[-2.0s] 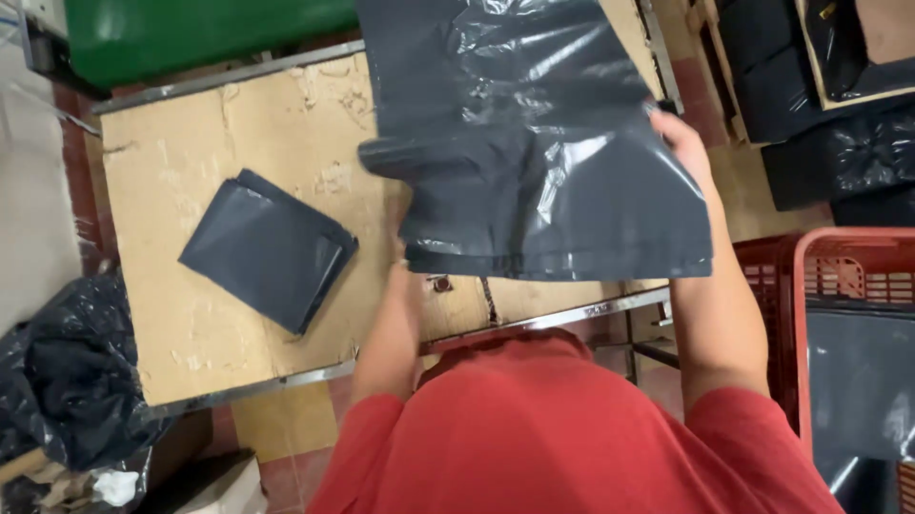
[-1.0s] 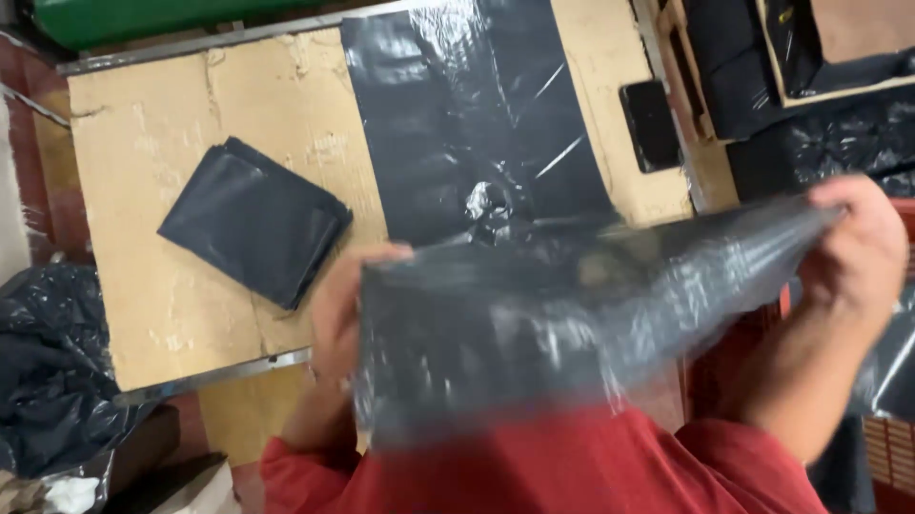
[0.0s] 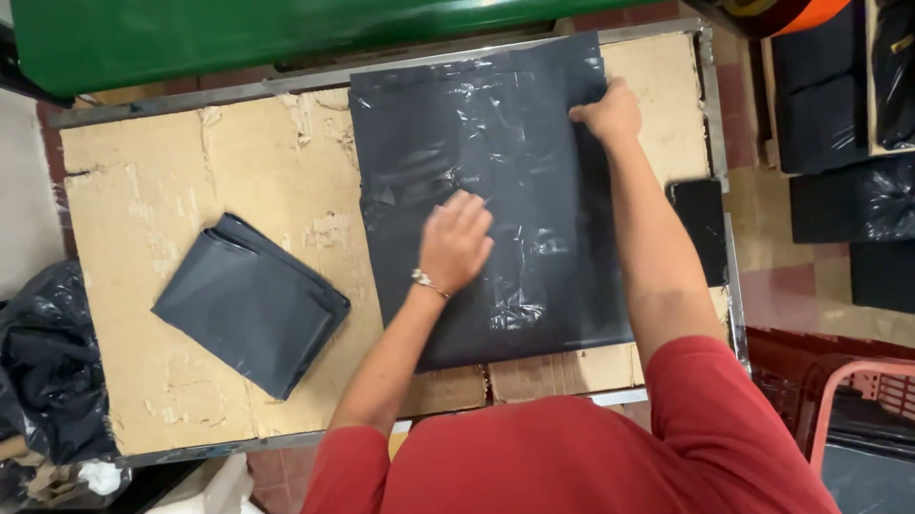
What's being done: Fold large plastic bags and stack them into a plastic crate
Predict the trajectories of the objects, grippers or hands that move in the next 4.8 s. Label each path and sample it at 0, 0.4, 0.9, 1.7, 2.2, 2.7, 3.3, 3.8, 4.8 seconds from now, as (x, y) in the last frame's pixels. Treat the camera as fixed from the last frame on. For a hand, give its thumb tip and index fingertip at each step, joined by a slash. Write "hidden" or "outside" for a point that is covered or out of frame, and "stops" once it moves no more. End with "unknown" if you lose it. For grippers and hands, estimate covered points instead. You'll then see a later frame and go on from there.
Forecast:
black plastic bag: (486, 207) (509, 257) (504, 280) (543, 320) (565, 292) (545, 349) (241, 317) (262, 304) (461, 509)
stack of folded black bags: (250, 304) (250, 304) (250, 304) (250, 304) (250, 304) (250, 304) (250, 304) (263, 296) (455, 501)
left hand: (485, 233)/(481, 208) (398, 207)/(435, 200) (398, 250)/(370, 226) (515, 345)/(501, 342) (509, 267)/(485, 257) (462, 386)/(436, 372) (191, 279)/(173, 271) (205, 260)/(185, 256) outside/(437, 485)
right hand: (569, 114)/(605, 89) (604, 202)/(603, 187) (614, 304)/(611, 309) (528, 393)/(520, 381) (601, 345)/(593, 341) (558, 331)/(558, 304) (283, 341)/(289, 330) (260, 373)/(255, 348) (503, 476)/(521, 449)

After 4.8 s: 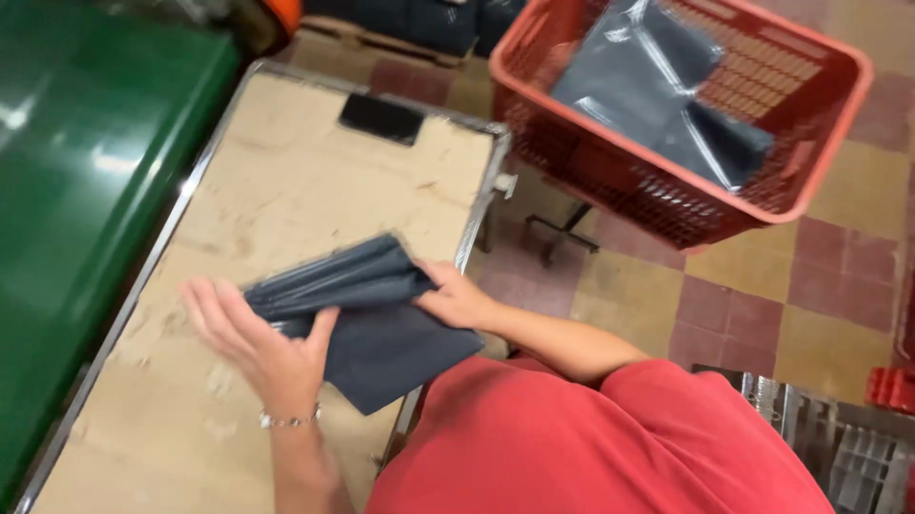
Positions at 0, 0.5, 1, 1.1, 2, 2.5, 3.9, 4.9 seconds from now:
black plastic bag: (365, 317) (709, 99) (707, 162) (716, 159) hidden hidden hidden hidden
stack of folded black bags: (365, 321) (698, 111) (701, 169) (711, 166) hidden hidden hidden hidden
black plastic bag: hidden hidden hidden hidden outside (10, 442) outside (154, 504)
left hand: (333, 306)/(243, 283) (627, 121)/(620, 112) (661, 164)/(654, 168) (677, 165)/(672, 165) outside outside outside outside
right hand: (405, 292)/(393, 269) (747, 105)/(748, 107) (724, 173)/(738, 169) (729, 185)/(735, 181) (222, 259)/(170, 303) (135, 308)/(149, 304) (223, 391)/(236, 405) (297, 399)/(286, 371)

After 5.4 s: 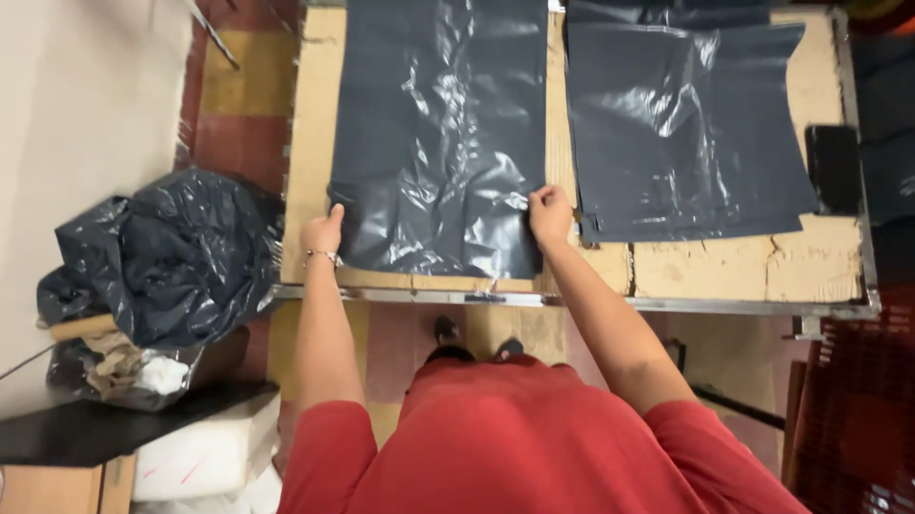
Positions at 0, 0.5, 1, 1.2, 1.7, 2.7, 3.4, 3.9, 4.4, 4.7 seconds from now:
black plastic bag: (440, 140) (416, 159) (418, 105) (446, 119) (453, 92) (437, 142) (449, 157) (468, 192) (425, 194) (440, 187)
left hand: (341, 203)/(338, 224) (303, 244)/(302, 249) (238, 71)/(287, 59) (318, 42)/(330, 54) (360, 57)/(350, 28) (375, 127)/(371, 128) (387, 236)/(389, 216) (411, 167)/(423, 192) (377, 162)/(363, 159) (573, 174)/(567, 146)
right hand: (534, 196)/(538, 195) (562, 239)/(554, 234) (610, 108)/(607, 102) (570, 58)/(571, 57) (542, 44)/(560, 38) (523, 142)/(526, 140) (457, 229)/(449, 184) (485, 246)/(483, 264) (595, 209)/(588, 206) (738, 150)/(753, 145)

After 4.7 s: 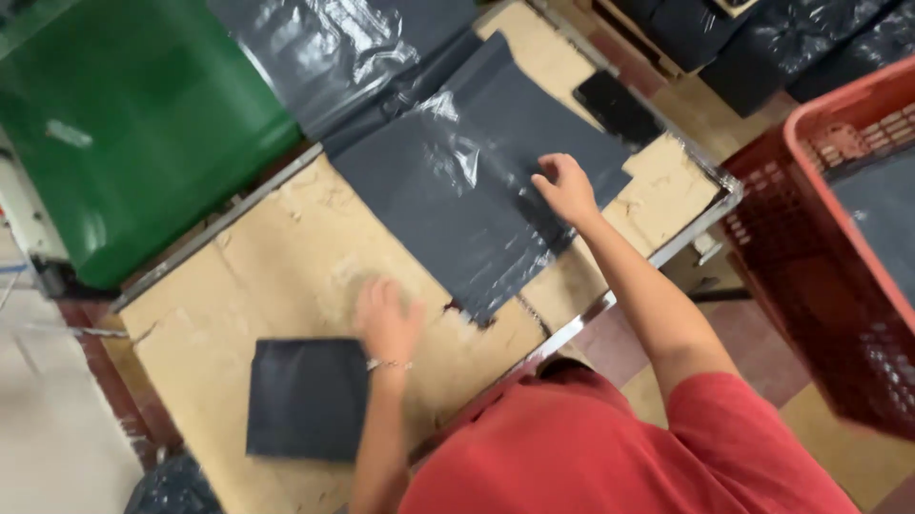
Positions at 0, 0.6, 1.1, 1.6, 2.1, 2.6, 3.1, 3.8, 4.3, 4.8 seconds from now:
black plastic bag: (450, 150) (453, 122) (464, 114) (482, 191) (464, 214) (473, 179) (471, 187) (455, 193) (459, 201) (470, 230)
left hand: (419, 305)/(395, 289) (536, 273)/(520, 248) (495, 281)/(500, 267) (505, 345)/(505, 321) (612, 349)/(600, 325) (491, 223)/(477, 240) (466, 211)/(454, 229) (421, 291)/(415, 303) (427, 268)/(424, 279) (433, 317)/(430, 323)
right hand: (530, 179)/(538, 165) (492, 83)/(509, 53) (543, 116)/(544, 131) (615, 181)/(584, 200) (545, 158)/(539, 164) (585, 203)/(582, 200) (565, 183)/(567, 179) (553, 228)/(576, 201) (522, 130)/(510, 147) (599, 208)/(601, 212)

